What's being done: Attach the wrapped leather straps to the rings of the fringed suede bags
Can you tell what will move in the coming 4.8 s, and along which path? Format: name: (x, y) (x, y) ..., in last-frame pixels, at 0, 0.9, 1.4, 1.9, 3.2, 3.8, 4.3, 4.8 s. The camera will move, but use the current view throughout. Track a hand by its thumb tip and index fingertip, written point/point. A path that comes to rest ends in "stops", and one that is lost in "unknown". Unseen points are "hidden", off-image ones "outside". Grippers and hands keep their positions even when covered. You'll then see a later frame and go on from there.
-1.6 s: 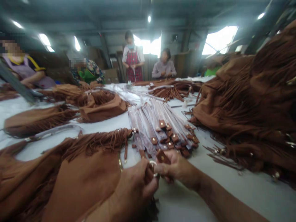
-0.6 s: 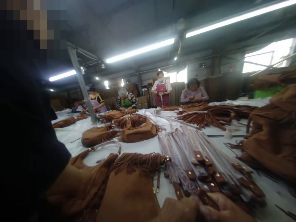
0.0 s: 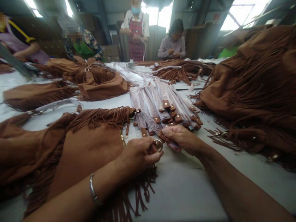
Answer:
brown fringed suede bag: (90, 154) (88, 157) (87, 156) (86, 156) (87, 155) (87, 157) (89, 151) (92, 144)
plastic-wrapped leather strap: (150, 122) (149, 125) (149, 127) (149, 128) (148, 126) (149, 130) (152, 129) (154, 129)
left hand: (160, 153)/(154, 153) (164, 165)/(156, 162) (164, 170)/(157, 164) (164, 177)/(163, 163) (164, 167)/(154, 161) (164, 172)/(154, 164) unknown
right hand: (163, 129)/(166, 141) (159, 139)/(167, 150) (160, 145)/(171, 153) (163, 149)/(174, 158) (159, 142)/(169, 152) (163, 153)/(174, 164) unknown

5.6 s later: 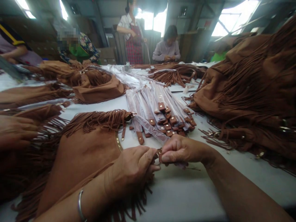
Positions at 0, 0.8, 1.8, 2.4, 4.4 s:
left hand: (156, 167)/(157, 153) (153, 159)/(152, 147) (155, 159)/(152, 150) (144, 171)/(139, 153) (187, 120)/(201, 115)
right hand: (161, 159)/(169, 164) (158, 154)/(162, 161) (160, 153)/(164, 159) (160, 150)/(162, 154) outside

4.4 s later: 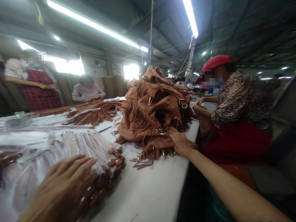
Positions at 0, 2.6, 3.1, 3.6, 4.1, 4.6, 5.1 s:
brown fringed suede bag: (158, 143) hidden hidden hidden outside outside outside
left hand: (99, 170)/(109, 156) outside/(128, 167) unknown

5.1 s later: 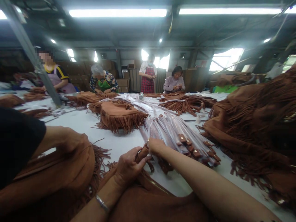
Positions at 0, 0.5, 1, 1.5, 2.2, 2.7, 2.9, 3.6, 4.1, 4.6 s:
brown fringed suede bag: (148, 204) (155, 204) outside outside outside (143, 192) (144, 187) (157, 204) (155, 202) (153, 204)
plastic-wrapped leather strap: hidden (186, 144) (201, 190) (225, 210) outside (235, 216) (228, 207) (213, 189) (203, 189) (200, 192)
left hand: (146, 158)/(143, 149) (157, 131)/(158, 130) (176, 121)/(177, 140) (212, 154)/(210, 172) outside (156, 137)/(150, 143) (160, 140)/(153, 145) (163, 160)/(159, 155) (161, 164)/(159, 156) (162, 167)/(157, 156)
right hand: (142, 142)/(143, 139) (183, 151)/(179, 149) unknown

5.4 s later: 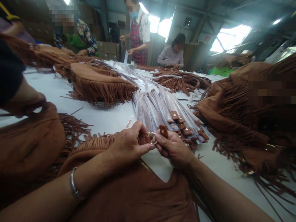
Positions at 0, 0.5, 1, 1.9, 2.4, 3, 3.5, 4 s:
brown fringed suede bag: (132, 196) (132, 204) (132, 204) (135, 199) (136, 190) (137, 189) (138, 196) (137, 196)
plastic-wrapped leather strap: (194, 179) (198, 184) (190, 170) (189, 158) (181, 154) (181, 151) (186, 157) (187, 152)
left hand: (151, 144)/(145, 135) (152, 147)/(146, 140) (153, 146)/(144, 141) (151, 147)/(152, 136) (148, 142)/(149, 133) (149, 146)/(150, 137) (151, 150)/(151, 140) (155, 154)/(148, 146)
right hand: (156, 134)/(156, 140) (157, 136)/(156, 142) (155, 139)/(157, 142) (161, 131)/(158, 144) (154, 130)/(156, 139) (154, 129)/(159, 140) (155, 144)/(158, 154) (155, 138)/(162, 147)

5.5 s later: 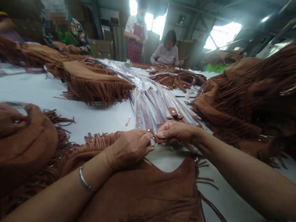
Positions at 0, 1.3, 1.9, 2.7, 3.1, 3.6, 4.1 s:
brown fringed suede bag: (141, 191) (138, 189) (138, 187) (136, 190) (134, 192) (127, 187) outside
plastic-wrapped leather strap: (191, 147) (191, 151) (182, 139) (197, 151) (195, 158) (197, 157) (163, 139)
left hand: (153, 147)/(153, 138) (153, 145)/(148, 140) (149, 133)/(143, 138) (149, 138)/(145, 127) (140, 138)/(138, 136) (146, 132)/(140, 123) (179, 151)/(166, 164)
right hand: (158, 134)/(164, 143) (155, 137)/(160, 146) (146, 131)/(152, 139) (150, 130)/(155, 142) (182, 121)/(181, 129) (195, 166)/(202, 166) (173, 113)/(174, 119)

